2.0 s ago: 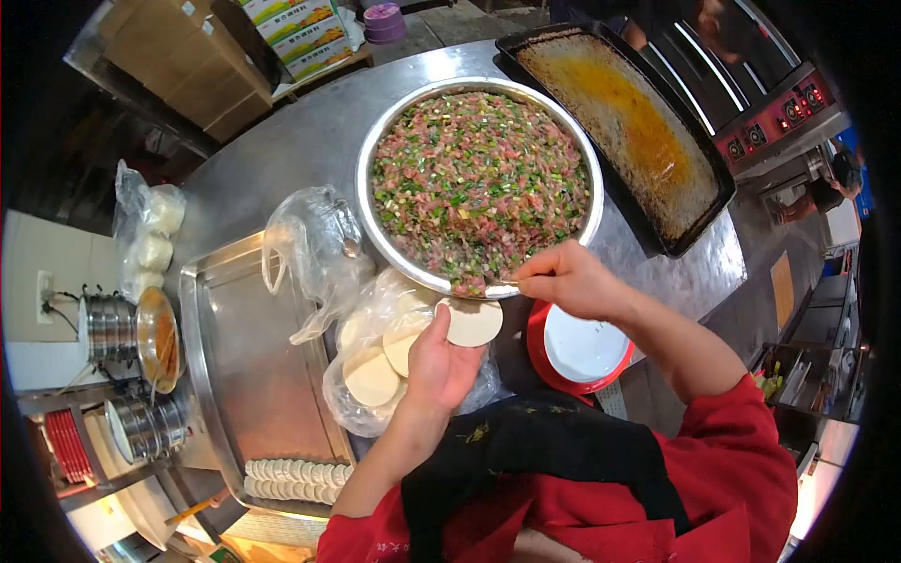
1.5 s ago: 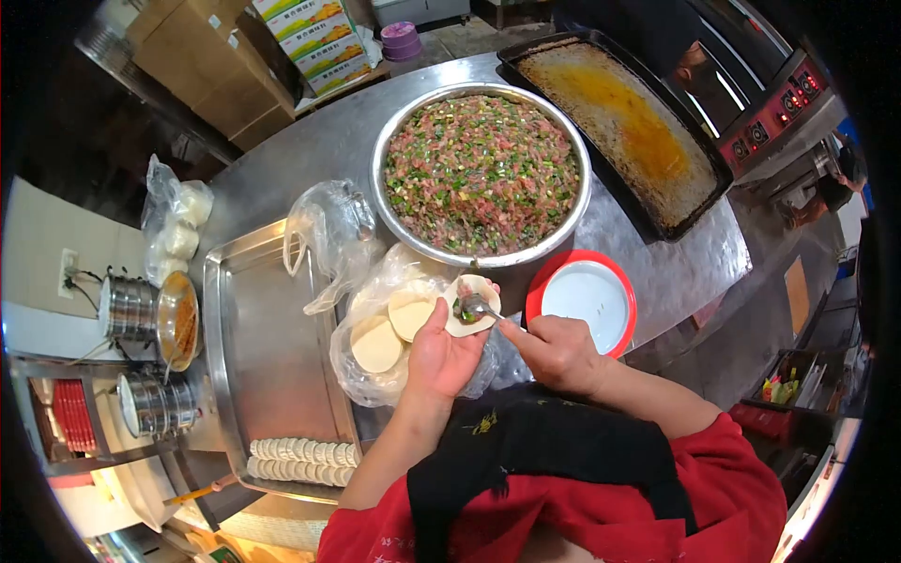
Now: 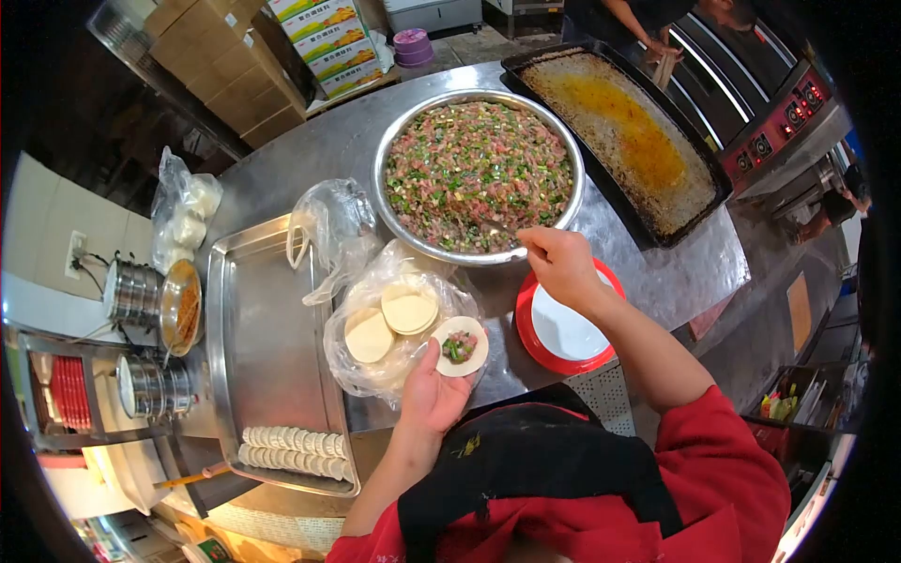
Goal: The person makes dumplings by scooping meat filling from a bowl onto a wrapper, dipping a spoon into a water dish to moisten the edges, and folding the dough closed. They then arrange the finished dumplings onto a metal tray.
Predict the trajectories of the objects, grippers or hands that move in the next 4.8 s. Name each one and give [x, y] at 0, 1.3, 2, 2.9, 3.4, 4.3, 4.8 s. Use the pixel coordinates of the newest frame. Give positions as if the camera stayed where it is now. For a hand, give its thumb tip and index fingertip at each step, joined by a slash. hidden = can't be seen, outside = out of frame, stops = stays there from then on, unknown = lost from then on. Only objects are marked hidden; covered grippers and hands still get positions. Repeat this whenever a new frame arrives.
metal spoon: [522, 243] [583, 328] [540, 354] [493, 383] [477, 350] [492, 304] [499, 309]
round dumpling wrapper: [459, 346] [527, 331] [529, 374] [496, 345] [467, 373] [474, 338] [480, 341]
left hand: [430, 336]/[460, 324] [503, 310]/[535, 304] [481, 311]/[551, 344] [438, 316]/[508, 319] [448, 361]/[463, 332] [478, 352]/[478, 331] [492, 356]/[494, 335]
right hand: [531, 250]/[520, 237] [604, 360]/[598, 349] [582, 370]/[574, 365] [522, 379]/[523, 371] [491, 374]/[501, 369] [501, 353]/[515, 340] [503, 348]/[507, 332]

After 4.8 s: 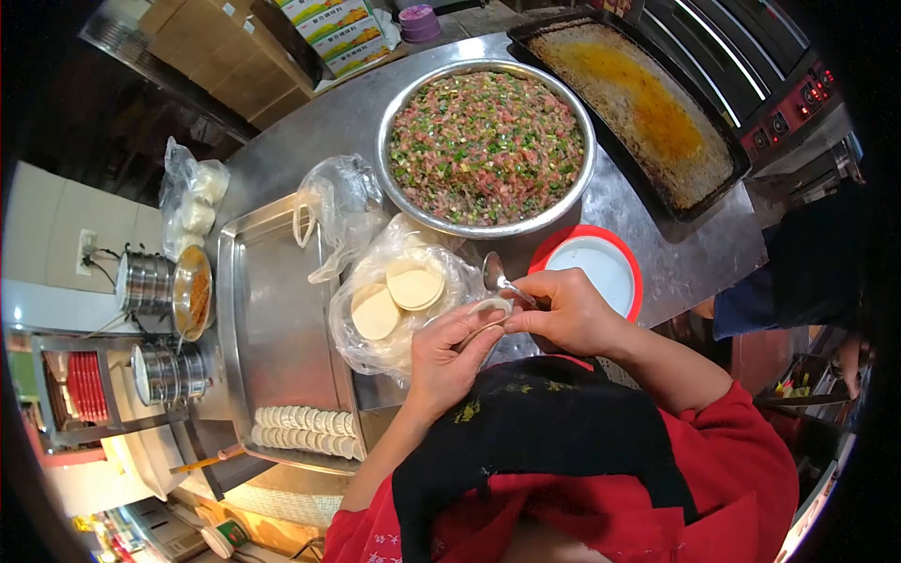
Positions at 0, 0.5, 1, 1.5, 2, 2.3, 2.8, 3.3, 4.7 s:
metal spoon: [504, 283] [496, 291] [497, 296] [498, 306] [494, 310] [484, 316] [483, 321] [476, 322] [456, 344]
round dumpling wrapper: [484, 317] [470, 319] [476, 326] [480, 329] [481, 330] [483, 332] [486, 335] [477, 336] [460, 357]
left hand: [497, 333]/[499, 311] [483, 327]/[482, 310] [486, 331]/[483, 312] [488, 336]/[486, 318] [489, 340]/[487, 323] [492, 343]/[489, 327] [488, 344]/[484, 326] [484, 346]/[483, 334] [460, 362]/[461, 348]
right hand: [508, 325]/[513, 307] [502, 327]/[508, 308] [504, 328]/[515, 309] [505, 330]/[518, 316] [504, 335]/[517, 321] [499, 341]/[513, 327] [499, 342]/[505, 328] [493, 341]/[502, 331] [479, 356]/[481, 347]

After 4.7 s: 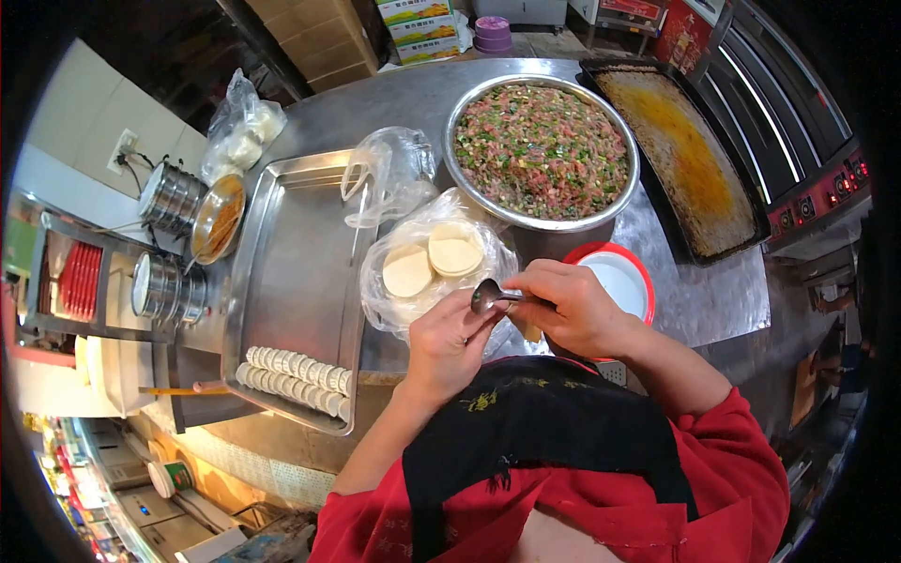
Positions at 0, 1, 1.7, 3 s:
metal spoon: [498, 296] [478, 311] [487, 272] [373, 320]
round dumpling wrapper: [498, 310] [470, 324] [431, 328] [258, 348]
left hand: [494, 317]/[502, 301] [484, 341]/[470, 286] [452, 340]/[443, 307] [265, 348]/[255, 338]
right hand: [516, 311]/[520, 303] [491, 321]/[499, 315] [467, 300]/[474, 291] [378, 334]/[380, 323]

